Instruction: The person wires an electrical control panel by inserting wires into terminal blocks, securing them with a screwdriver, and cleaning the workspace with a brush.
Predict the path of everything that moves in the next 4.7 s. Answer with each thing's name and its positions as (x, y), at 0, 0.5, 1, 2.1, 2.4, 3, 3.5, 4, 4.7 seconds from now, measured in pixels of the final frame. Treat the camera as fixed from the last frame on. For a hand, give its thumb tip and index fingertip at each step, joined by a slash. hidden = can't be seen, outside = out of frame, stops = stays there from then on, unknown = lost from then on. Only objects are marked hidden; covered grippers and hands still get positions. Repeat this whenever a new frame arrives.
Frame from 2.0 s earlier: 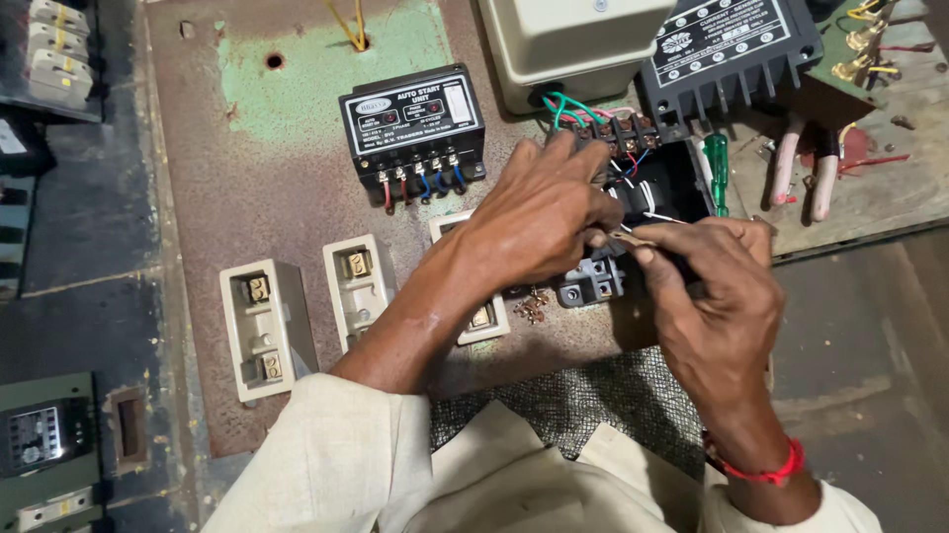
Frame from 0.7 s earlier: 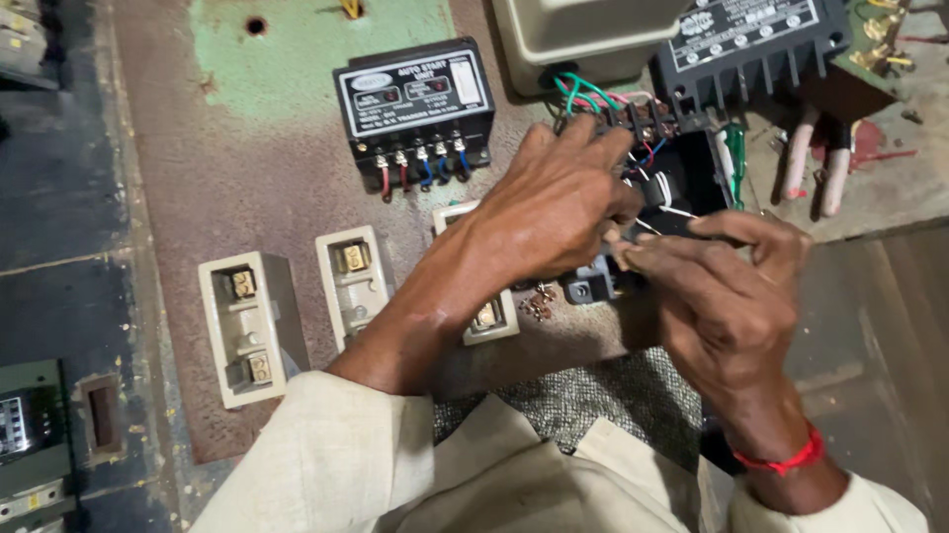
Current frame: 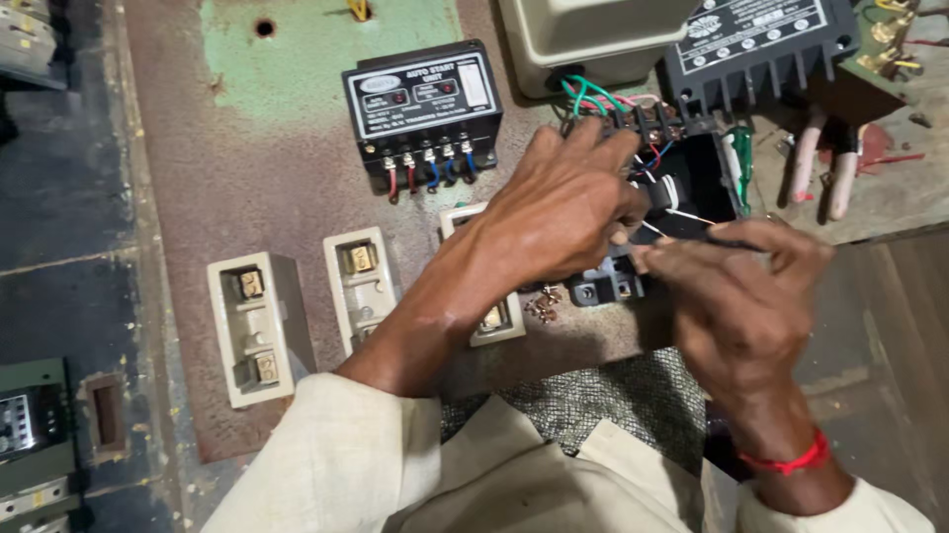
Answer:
small reddish-brown sandpaper piece: (639, 258) (625, 265) (616, 269) (634, 258) (625, 262) (635, 258) (623, 250) (623, 267) (629, 266)
left hand: (600, 230)/(635, 224) (616, 241)/(632, 218) (622, 248)/(633, 218) (598, 226)/(634, 213) (607, 226)/(624, 222) (592, 217)/(627, 218) (600, 220)/(629, 218) (607, 233)/(634, 218) (617, 239)/(633, 222)
right hand: (660, 256)/(643, 244) (665, 273)/(633, 258) (651, 272)/(626, 261) (656, 263)/(646, 251) (657, 275)/(640, 262) (660, 269)/(647, 255) (655, 262)/(632, 243) (664, 275)/(636, 259) (661, 277)/(641, 261)

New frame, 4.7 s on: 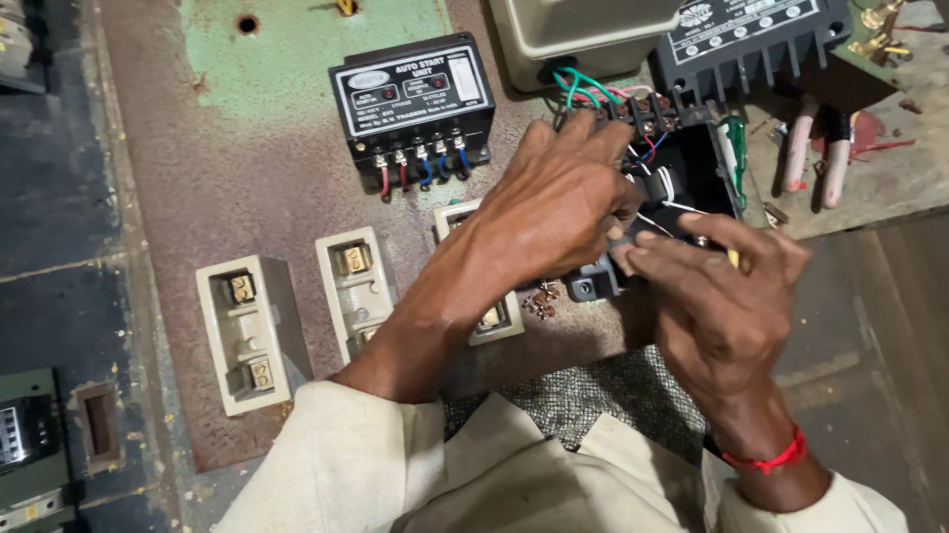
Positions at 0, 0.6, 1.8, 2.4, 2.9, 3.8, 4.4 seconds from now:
small reddish-brown sandpaper piece: (623, 259) (641, 252) (650, 227) (640, 223) (644, 216) (646, 215) (655, 215)
left hand: (609, 232)/(625, 214) (590, 221)/(632, 212) (585, 211)/(614, 208) (575, 213)/(613, 200) (578, 206)/(618, 197) stops
right hand: (654, 269)/(635, 253) (663, 250)/(648, 237) (659, 235)/(667, 207) (649, 219)/(652, 206) (654, 218)/(658, 203) (664, 219)/(664, 200) (670, 220)/(673, 199)

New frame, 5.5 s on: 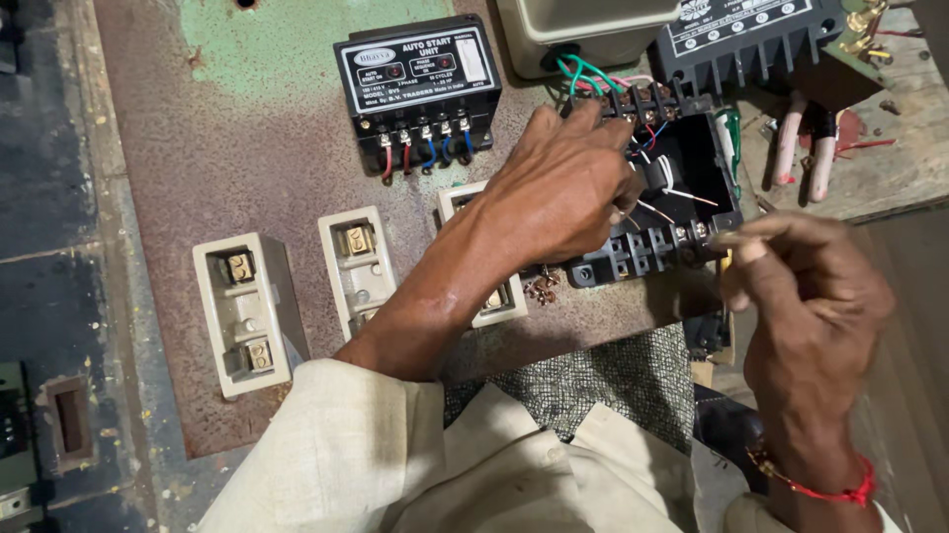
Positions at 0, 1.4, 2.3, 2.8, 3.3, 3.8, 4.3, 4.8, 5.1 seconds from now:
small reddish-brown sandpaper piece: (730, 241) (628, 207) (632, 204) (628, 201) (634, 201) (639, 206) (647, 195) (645, 188) (653, 190)
left hand: (566, 208)/(617, 203) (593, 197)/(645, 187) (603, 204)/(639, 191) (591, 198)/(636, 188) (604, 201)/(620, 199) (598, 207)/(612, 209) (593, 209)/(609, 208) (598, 206)/(606, 214) (588, 211)/(613, 206)
right hand: (751, 247)/(752, 233) (653, 228)/(649, 204) (650, 232)/(649, 203) (646, 223)/(643, 201) (643, 226)/(650, 199) (646, 228)/(656, 207) (647, 214)/(660, 207) (651, 209)/(664, 211) (652, 203)/(663, 203)

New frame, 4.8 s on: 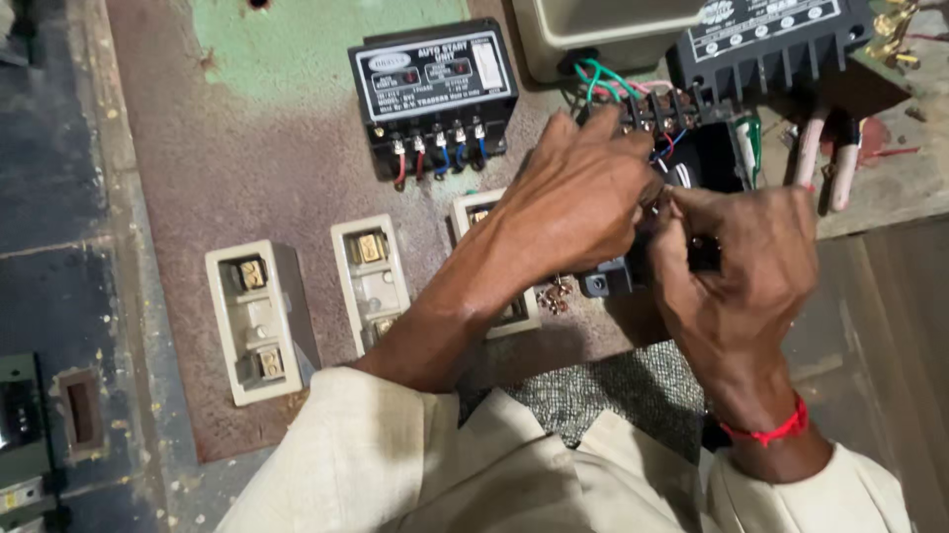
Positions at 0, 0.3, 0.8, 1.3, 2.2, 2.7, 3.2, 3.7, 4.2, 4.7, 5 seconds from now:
small reddish-brown sandpaper piece: (666, 198) (673, 200) (734, 238) (683, 237) (676, 223) (669, 228) (673, 229) (666, 238) (656, 245) (734, 210) (697, 236)
left hand: (614, 214)/(621, 222) (604, 219)/(629, 214) (598, 214)/(626, 214) (600, 216)/(646, 208) (595, 212)/(630, 209) (611, 216)/(636, 206) (612, 210)/(648, 201) stops
right hand: (670, 220)/(685, 222) (672, 214)/(684, 215) (763, 237)/(753, 215) (688, 251)/(702, 231) (690, 222)/(681, 207) (686, 223)/(677, 209) (695, 225)/(684, 209) (691, 230)/(676, 219) (673, 236)/(662, 222) (748, 216)/(778, 177) (709, 250)/(693, 232)

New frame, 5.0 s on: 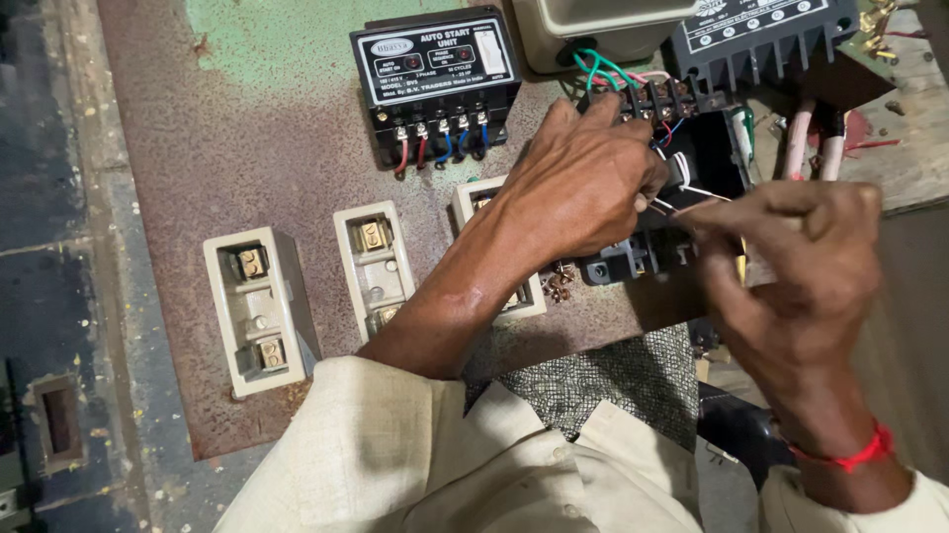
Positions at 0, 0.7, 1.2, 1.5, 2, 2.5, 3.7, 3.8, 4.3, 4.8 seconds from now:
small reddish-brown sandpaper piece: (700, 219) (664, 208) (665, 206) (713, 195) (671, 199) (664, 206) (667, 212) (650, 229) (660, 220) (661, 231)
left hand: (604, 200)/(650, 193) (646, 208)/(655, 194) (630, 204)/(648, 201) (600, 196)/(642, 199) (606, 198)/(653, 189) (615, 200)/(644, 198) (606, 202)/(647, 193) (633, 216)/(646, 200) (642, 215)/(641, 203) (617, 208)/(647, 198)
right hand: (711, 234)/(697, 214) (686, 244)/(657, 220) (692, 232)/(663, 222) (725, 215)/(714, 208) (688, 204)/(669, 201) (697, 217)/(669, 212) (692, 215)/(676, 205) (676, 232)/(658, 222) (684, 224)/(670, 213) (687, 244)/(669, 226)

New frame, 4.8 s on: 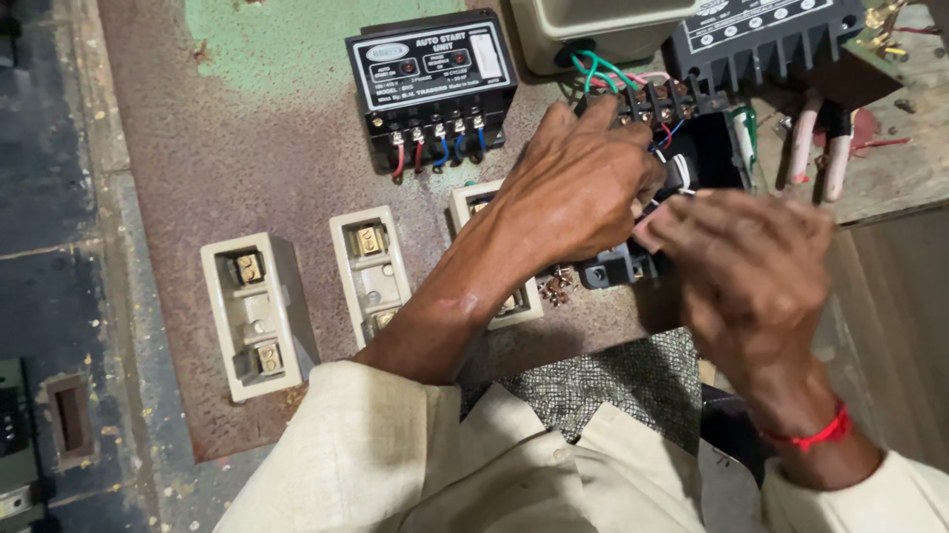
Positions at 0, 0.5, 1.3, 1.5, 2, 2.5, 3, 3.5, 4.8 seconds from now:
small reddish-brown sandpaper piece: (652, 228) (645, 226) (652, 229) (659, 227) (643, 228) (653, 231) (656, 239) (658, 226) (919, 272)
left hand: (610, 206)/(641, 195) (637, 226)/(642, 195) (593, 202)/(634, 201) (605, 202)/(632, 202) (613, 203)/(643, 189) (605, 208)/(632, 204) (602, 207)/(626, 208) (617, 219)/(630, 210) (685, 192)/(680, 210)
right hand: (679, 241)/(660, 222) (674, 225)/(656, 214) (676, 243)/(660, 227) (677, 237)/(662, 225) (683, 244)/(656, 229) (687, 234)/(659, 230) (679, 259)/(658, 252) (677, 232)/(663, 228) (927, 289)/(923, 279)

